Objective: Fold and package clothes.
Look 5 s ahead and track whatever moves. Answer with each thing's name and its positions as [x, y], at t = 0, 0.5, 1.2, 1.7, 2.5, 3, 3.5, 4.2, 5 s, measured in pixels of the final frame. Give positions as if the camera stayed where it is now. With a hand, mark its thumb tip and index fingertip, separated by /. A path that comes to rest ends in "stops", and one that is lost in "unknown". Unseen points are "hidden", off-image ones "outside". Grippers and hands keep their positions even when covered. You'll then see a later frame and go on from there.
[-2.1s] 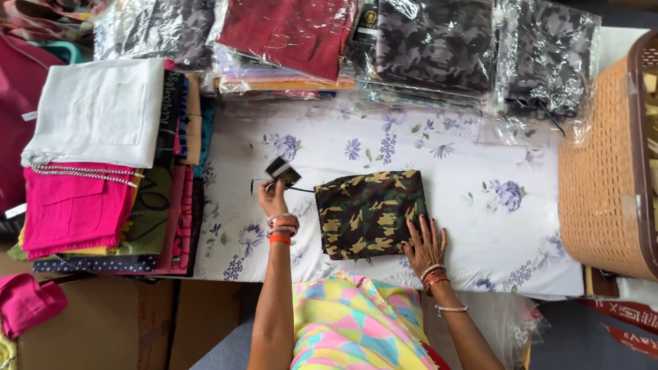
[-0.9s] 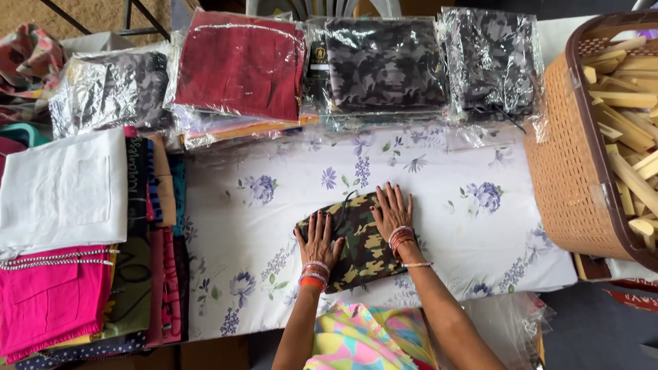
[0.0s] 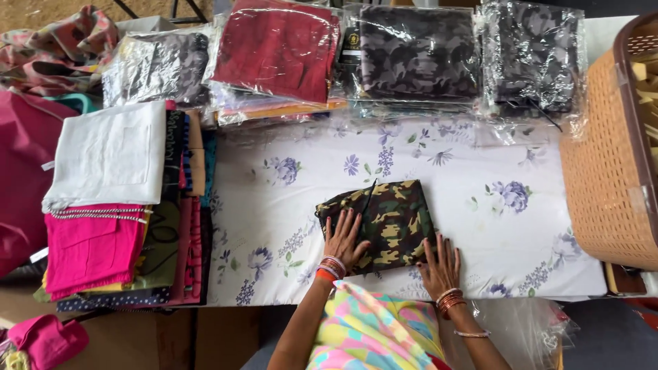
folded green camouflage garment with tag: [376, 226] [372, 227] [362, 222] [369, 213] [345, 227] [342, 229] [357, 218] [367, 211] [377, 218]
clear plastic bag: hidden hidden hidden hidden hidden hidden [512, 333] [508, 350] [319, 290]
left hand: [364, 240]/[353, 213] [333, 237]/[310, 230] [330, 230]/[319, 228] [334, 222]/[321, 219] [309, 234]/[292, 230] [309, 238]/[292, 234] [322, 228]/[307, 222] [328, 218]/[316, 215] [312, 230]/[348, 228]
right hand: [419, 261]/[428, 235] [417, 221]/[431, 205] [422, 265]/[436, 247] [399, 350]/[409, 346] [484, 353]/[502, 357] outside [493, 361]/[502, 352] outside [307, 285]/[292, 265]

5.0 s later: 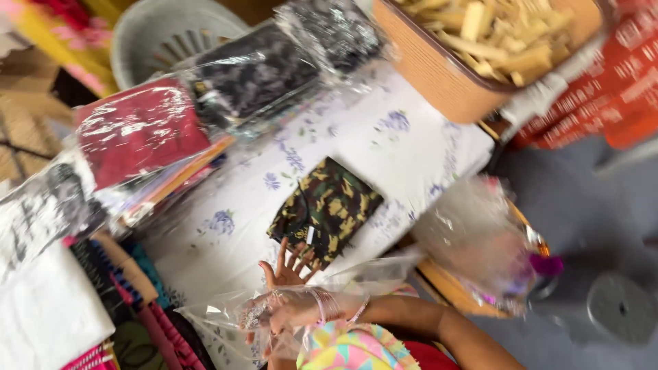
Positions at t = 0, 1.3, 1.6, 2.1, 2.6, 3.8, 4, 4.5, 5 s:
folded green camouflage garment with tag: [326, 213] [326, 213] [326, 213] [326, 213] [314, 217] [329, 199] [332, 197] [342, 187] [376, 172]
clear plastic bag: [293, 301] [265, 250] [265, 247] [271, 234] [204, 244] [284, 219] [288, 211] [240, 226] [268, 211]
left hand: [258, 263]/[290, 239] [214, 289]/[201, 299] [233, 273]/[205, 289] [298, 262]/[273, 235] [234, 230]/[224, 224] [309, 238]/[315, 236] [315, 234]/[319, 228] [256, 271]/[244, 235] [316, 245]/[295, 226]
right hand: [283, 307]/[259, 301] [355, 212]/[351, 203] [362, 218]/[373, 208] [346, 231]/[346, 231] [314, 255]/[314, 256] [332, 238]/[343, 210] [324, 254]/[332, 214] [374, 209]/[367, 195] [402, 199]/[399, 182]

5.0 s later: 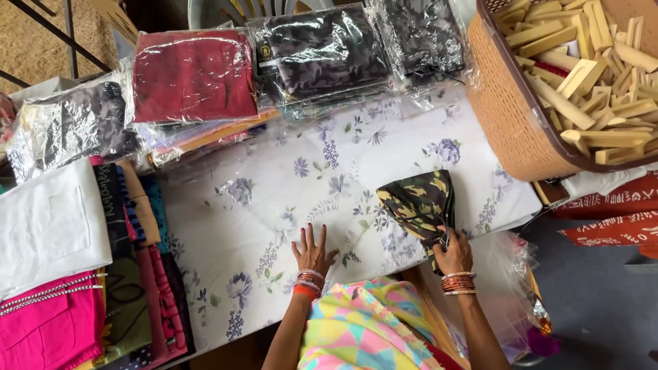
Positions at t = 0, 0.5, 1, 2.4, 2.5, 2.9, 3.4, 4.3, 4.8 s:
folded green camouflage garment with tag: [423, 206] [423, 203] [425, 195] [366, 239] [366, 233] [350, 234] [305, 218] [306, 210] [306, 208]
clear plastic bag: [303, 200] [308, 199] [302, 205] [312, 214] [314, 211] [313, 212] [295, 216] [303, 213] [305, 211]
left hand: [335, 251]/[322, 225] [334, 237]/[326, 220] [328, 247]/[331, 239] [341, 254]/[351, 222] [341, 255]/[355, 227] [349, 253]/[352, 223] [358, 256]/[358, 219] [370, 256]/[375, 229] [367, 252]/[373, 231]
right hand: [438, 244]/[442, 226] [437, 237]/[443, 212] [450, 212]/[444, 192] [408, 259]/[391, 248] [418, 255]/[395, 247] [410, 248]/[383, 244] [347, 229]/[333, 217] [349, 262]/[332, 242] [355, 230]/[334, 216]

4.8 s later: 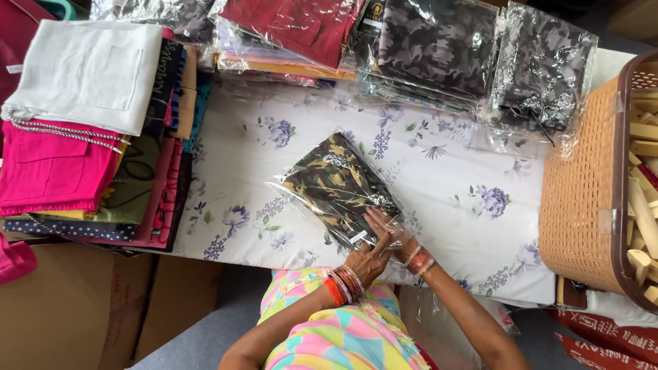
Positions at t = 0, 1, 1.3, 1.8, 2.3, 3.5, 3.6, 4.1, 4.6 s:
folded green camouflage garment with tag: [341, 191] [334, 192] [330, 190] [335, 192] [336, 191] [401, 193] [400, 194] [393, 204] [384, 207]
clear plastic bag: [341, 195] [336, 197] [332, 194] [335, 196] [335, 197] [399, 197] [398, 198] [392, 207] [382, 210]
left hand: [375, 263]/[391, 248] [376, 263]/[391, 243] [373, 267]/[389, 256] [350, 270]/[352, 263] [326, 246]/[327, 249] [344, 235]/[345, 233] [344, 231]/[345, 227] [333, 243]/[331, 236] [340, 231]/[334, 224]
right hand: [375, 237]/[364, 214] [348, 232]/[343, 210] [354, 242]/[348, 221] [379, 254]/[374, 234] [406, 204]/[413, 194] [436, 257]/[433, 253] [436, 256]/[434, 251] [421, 271]/[424, 260] [420, 239]/[423, 240]

